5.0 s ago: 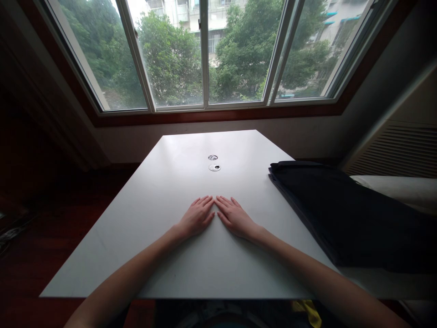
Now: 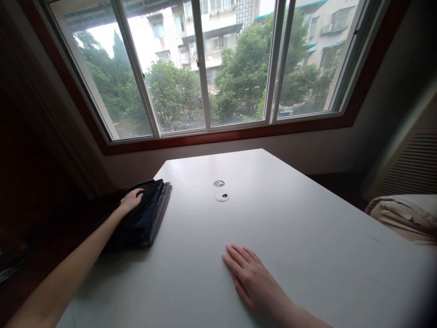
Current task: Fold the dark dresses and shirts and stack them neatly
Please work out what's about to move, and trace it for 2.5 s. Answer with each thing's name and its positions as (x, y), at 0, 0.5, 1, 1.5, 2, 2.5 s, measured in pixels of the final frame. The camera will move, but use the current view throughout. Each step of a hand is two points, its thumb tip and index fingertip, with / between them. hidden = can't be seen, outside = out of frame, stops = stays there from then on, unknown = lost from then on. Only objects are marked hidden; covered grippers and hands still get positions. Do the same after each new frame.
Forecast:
right hand: (239, 280)/(220, 259) (235, 276)/(221, 260) (236, 278)/(221, 262) (238, 273)/(225, 262) (241, 263)/(229, 256) (243, 261)/(235, 266)

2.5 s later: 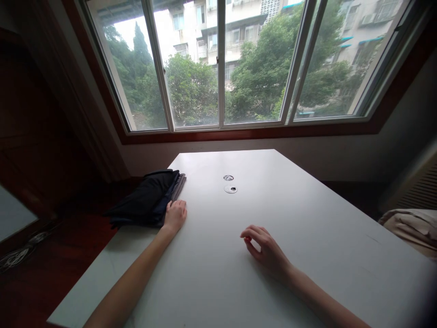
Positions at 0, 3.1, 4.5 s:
left hand: (184, 208)/(187, 205) (184, 208)/(187, 208) (201, 230)/(206, 215)
right hand: (248, 238)/(241, 241) (188, 244)/(178, 249) (270, 231)/(270, 209)

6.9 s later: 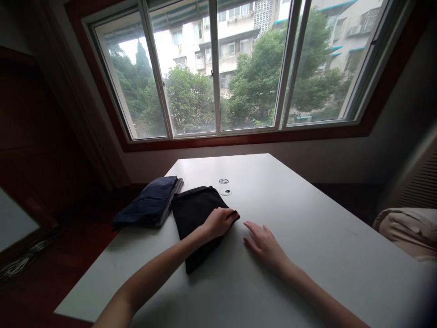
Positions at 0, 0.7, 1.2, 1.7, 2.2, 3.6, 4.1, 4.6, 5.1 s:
black trousers: (198, 217) (222, 227) (221, 233) (222, 233) (224, 233) (248, 213) (277, 201) (291, 229) (271, 236)
left hand: (238, 215)/(234, 224) (233, 266)/(238, 249) (194, 226)/(192, 217) (195, 227)/(193, 218) (198, 228)/(192, 215) (238, 195)/(241, 184) (235, 209)/(245, 208) (256, 240)/(262, 223) (248, 267)/(252, 259)
right hand: (247, 237)/(242, 224) (261, 227)/(254, 220) (254, 225)/(251, 225) (253, 227)/(251, 226) (252, 223)/(250, 219) (253, 185)/(252, 185) unknown

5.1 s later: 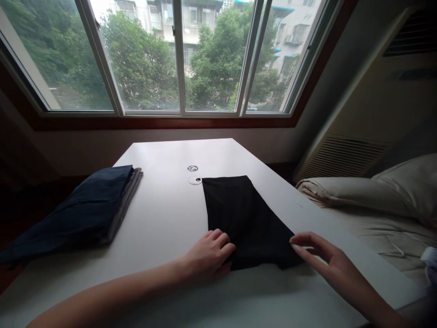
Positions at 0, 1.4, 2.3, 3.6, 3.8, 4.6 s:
black trousers: (244, 221) (219, 221) (223, 221) stops
left hand: (230, 266)/(233, 255) (190, 227)/(203, 211) (163, 188)/(160, 182) (168, 226)/(171, 218) (175, 227)/(179, 219) (238, 297)/(236, 284)
right hand: (291, 251)/(288, 246) (245, 213)/(234, 211) (241, 172)/(244, 171) (249, 208)/(245, 198) stops

